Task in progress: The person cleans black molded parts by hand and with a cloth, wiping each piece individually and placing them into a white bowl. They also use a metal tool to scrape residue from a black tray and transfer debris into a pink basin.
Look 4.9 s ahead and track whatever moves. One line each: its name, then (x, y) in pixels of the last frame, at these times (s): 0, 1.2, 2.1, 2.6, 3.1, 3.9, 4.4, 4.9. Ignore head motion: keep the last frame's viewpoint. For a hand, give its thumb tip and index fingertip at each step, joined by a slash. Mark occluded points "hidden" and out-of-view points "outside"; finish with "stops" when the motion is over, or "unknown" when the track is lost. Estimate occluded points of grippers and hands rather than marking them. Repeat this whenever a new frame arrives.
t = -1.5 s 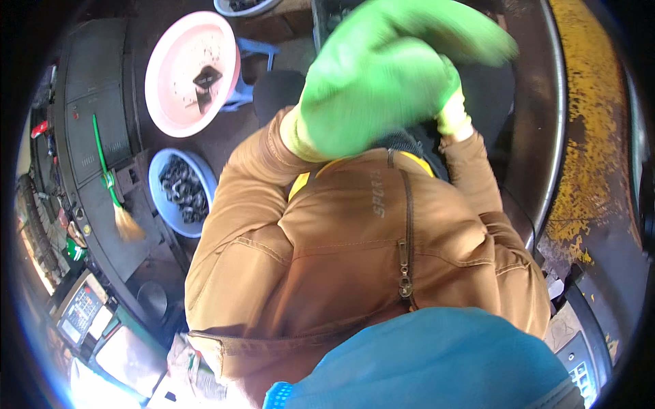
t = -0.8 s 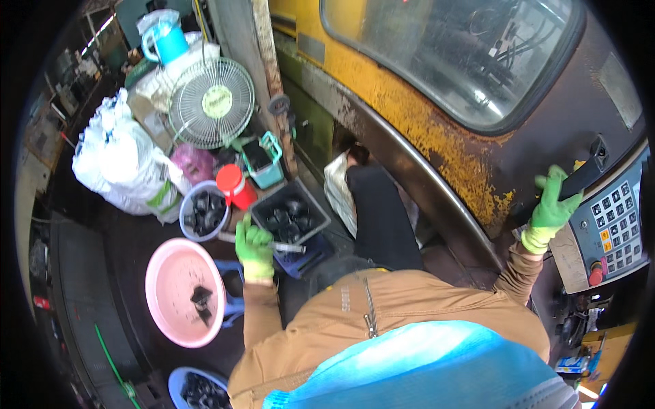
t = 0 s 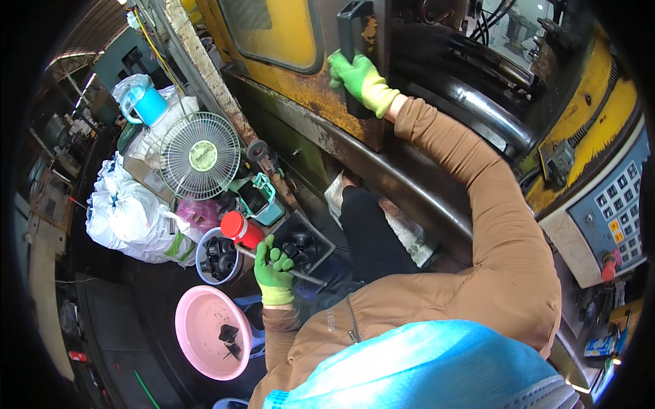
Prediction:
bent metal rod tool: (281, 268) (276, 257) (243, 339) (221, 329) (262, 363) (261, 294) (256, 303) (255, 308)
yellow sliding machine door with window: (297, 56) (287, 59) (294, 54) (306, 50) (354, 69) (447, 110) stops
black square molded part: hidden outside (231, 318) (230, 320) (220, 309) stops
left hand: (259, 245)/(269, 239) (271, 232)/(281, 231) (231, 323)/(236, 323) (237, 323)/(233, 324) (243, 353)/(235, 343) (238, 281)/(244, 275) (233, 289)/(238, 284) (230, 296)/(234, 290)
right hand: (328, 57)/(331, 69) (485, 6)/(489, 8) (313, 38)/(333, 25) (330, 39)/(331, 42) (364, 126)/(384, 110) (484, 106)/(508, 95) (489, 110)/(514, 100) (488, 111)/(513, 100)

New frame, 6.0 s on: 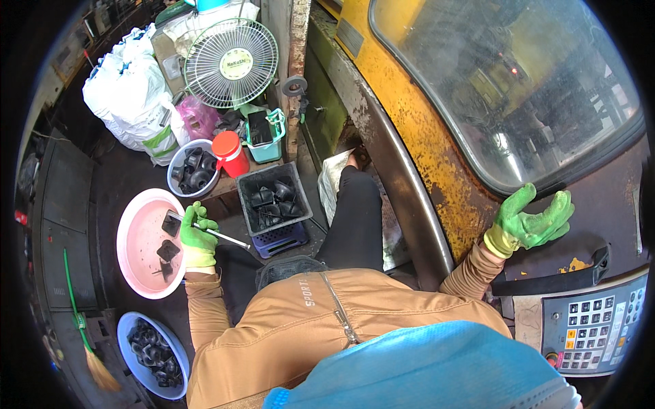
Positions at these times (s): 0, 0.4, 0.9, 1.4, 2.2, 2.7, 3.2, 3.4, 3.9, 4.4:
bent metal rod tool: (208, 230) (208, 229) (206, 231) (230, 233) (308, 169) (302, 170) (270, 223) (271, 223) (276, 211) (274, 215)
black square molded part: hidden hidden hidden hidden (280, 194) (270, 200) (260, 221) stops
left hand: (190, 206)/(195, 204) (189, 206)/(195, 203) (187, 207)/(192, 205) (216, 217)/(225, 204) (284, 217)/(288, 211) (255, 205)/(259, 206) (251, 226)/(245, 223) (266, 227)/(254, 213) stops
right hand: (536, 183)/(561, 191) (536, 182)/(561, 192) (537, 182)/(561, 192) (509, 191)/(528, 181) (315, 182)/(307, 185) (307, 191)/(303, 187) (284, 230)/(291, 230) stops

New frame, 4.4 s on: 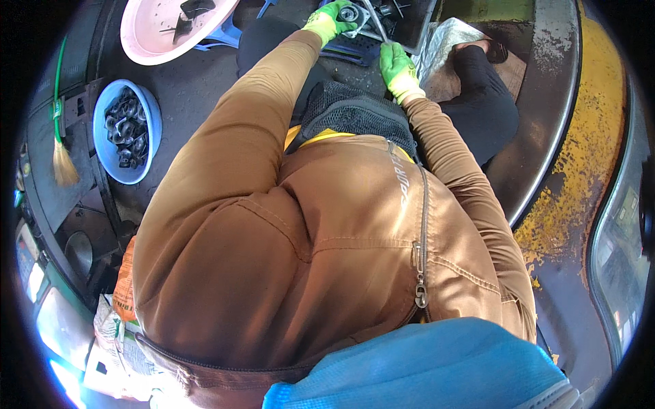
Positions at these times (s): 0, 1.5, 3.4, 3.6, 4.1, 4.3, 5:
bent metal rod tool: (377, 22) (373, 28) (489, 43) (473, 40) (427, 24) (374, 26) (379, 17)
black square molded part: hidden hidden outside (373, 0) (357, 1) (343, 12) (348, 12)
left hand: (352, 27)/(353, 6) (353, 31)/(352, 9) outside (363, 8)/(363, 3) outside (331, 7)/(332, 9) (350, 23)/(350, 5)
right hand: (379, 50)/(383, 53) (381, 53)/(385, 59) (474, 66)/(461, 73) (462, 65)/(451, 71) (423, 50)/(410, 57) (384, 50)/(384, 57) (381, 46)/(382, 49)

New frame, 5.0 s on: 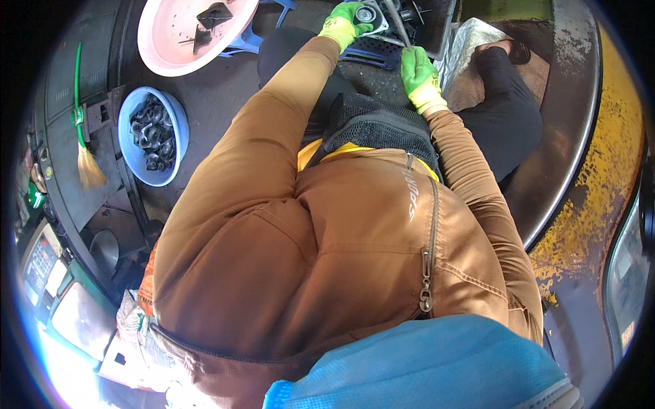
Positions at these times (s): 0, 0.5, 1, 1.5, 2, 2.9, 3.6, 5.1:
bent metal rod tool: (398, 22) (384, 34) (402, 22) (392, 24) (393, 25) (390, 41) (392, 31) (512, 47)
black square molded part: (367, 17) (368, 17) (369, 18) (370, 19) (370, 18) (373, 22) (369, 20) outside
left hand: (370, 29)/(369, 10) (369, 27)/(366, 10) (373, 26)/(373, 8) (365, 26)/(366, 9) (371, 30)/(367, 12) (371, 35)/(371, 14) (370, 33)/(365, 11) outside
right hand: (403, 53)/(405, 55) (398, 56)/(401, 62) (401, 51)/(406, 54) (399, 53)/(404, 58) (401, 56)/(407, 59) (402, 60)/(408, 67) (400, 57)/(404, 64) (494, 78)/(485, 84)

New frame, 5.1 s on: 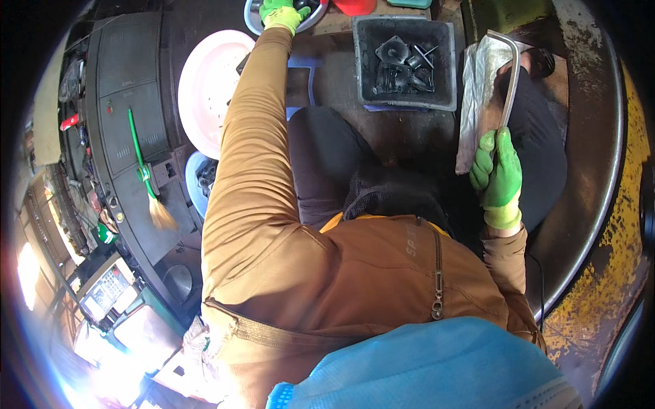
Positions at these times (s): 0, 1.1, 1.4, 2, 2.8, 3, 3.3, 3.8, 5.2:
bent metal rod tool: (512, 84) (495, 93) (492, 90) (416, 67) (441, 64) (449, 64) (441, 65) (389, 87) (392, 87)
black square molded part: hidden hidden (391, 52) (390, 80) (391, 57) (392, 52) (389, 61) (368, 75) (375, 76)
left hand: (304, 8)/outside (395, 66)/(395, 63) (392, 55)/(389, 52) (368, 77)/(375, 67) (409, 85)/(404, 84) (396, 72)/(393, 72) (370, 52)/(368, 59) (354, 78)/(353, 84) (381, 87)/(369, 67)
right hand: (498, 132)/(487, 145) (491, 131)/(477, 147) (488, 125)/(473, 140) (424, 95)/(420, 107) (436, 113)/(434, 118) (448, 98)/(432, 116) (436, 95)/(425, 113) (404, 112)/(411, 110) (409, 113)/(417, 113)

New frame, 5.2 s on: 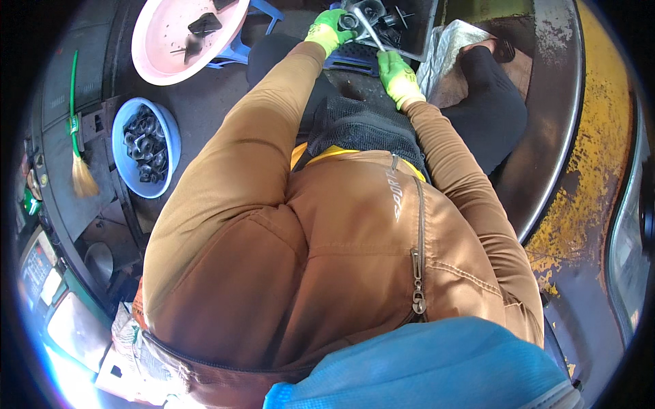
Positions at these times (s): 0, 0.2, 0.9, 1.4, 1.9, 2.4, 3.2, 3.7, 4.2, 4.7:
bent metal rod tool: (370, 31) (369, 40) (373, 29) (376, 30) (370, 34) (404, 9) (485, 35) (489, 36) (479, 30) (466, 25)
black square molded part: (350, 24) (350, 23) (351, 23) (352, 24) (348, 23) (339, 9) outside hidden hidden hidden
left hand: (353, 34)/(347, 15) (353, 33)/(347, 16) (354, 35)/(348, 18) (353, 33)/(348, 18) (355, 35)/(351, 18) (350, 16)/(336, 2) outside (376, 13)/(370, 7) (367, 21)/(358, 15) (374, 6)/(376, 0)
right hand: (382, 55)/(387, 60) (380, 57)/(386, 63) (380, 56)/(385, 62) (382, 57)/(386, 61) (381, 58)/(386, 64) (409, 59)/(408, 52) (467, 76)/(457, 80) (474, 69)/(467, 74) (465, 65)/(459, 73) (457, 55)/(444, 65)

